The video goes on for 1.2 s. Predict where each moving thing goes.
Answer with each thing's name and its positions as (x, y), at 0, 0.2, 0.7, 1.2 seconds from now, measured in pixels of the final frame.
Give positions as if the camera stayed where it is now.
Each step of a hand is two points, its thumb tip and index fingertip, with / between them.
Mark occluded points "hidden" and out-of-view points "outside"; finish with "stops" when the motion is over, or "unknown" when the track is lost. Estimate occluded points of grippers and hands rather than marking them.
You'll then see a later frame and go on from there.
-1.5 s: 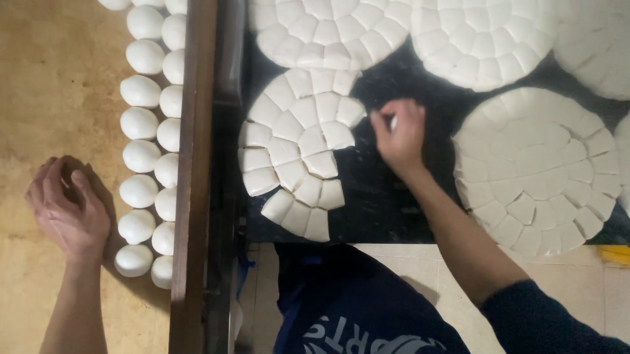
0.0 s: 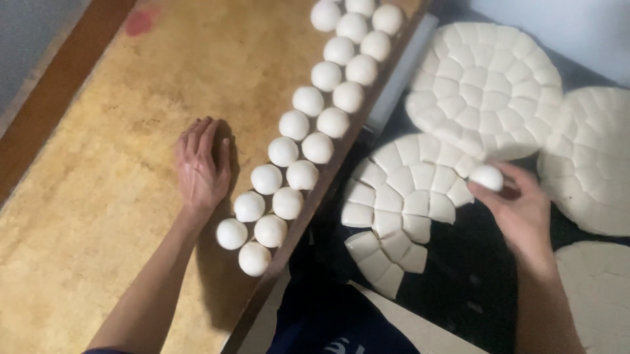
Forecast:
white dough ball: (486, 178) (372, 67) (316, 40) (316, 40)
cut dough piece: (460, 193) (459, 191) (456, 186) (453, 181)
right hand: (471, 187)/(490, 163) (354, 80)/(367, 39) (388, 54)/(397, 23) (450, 184)/(465, 192)

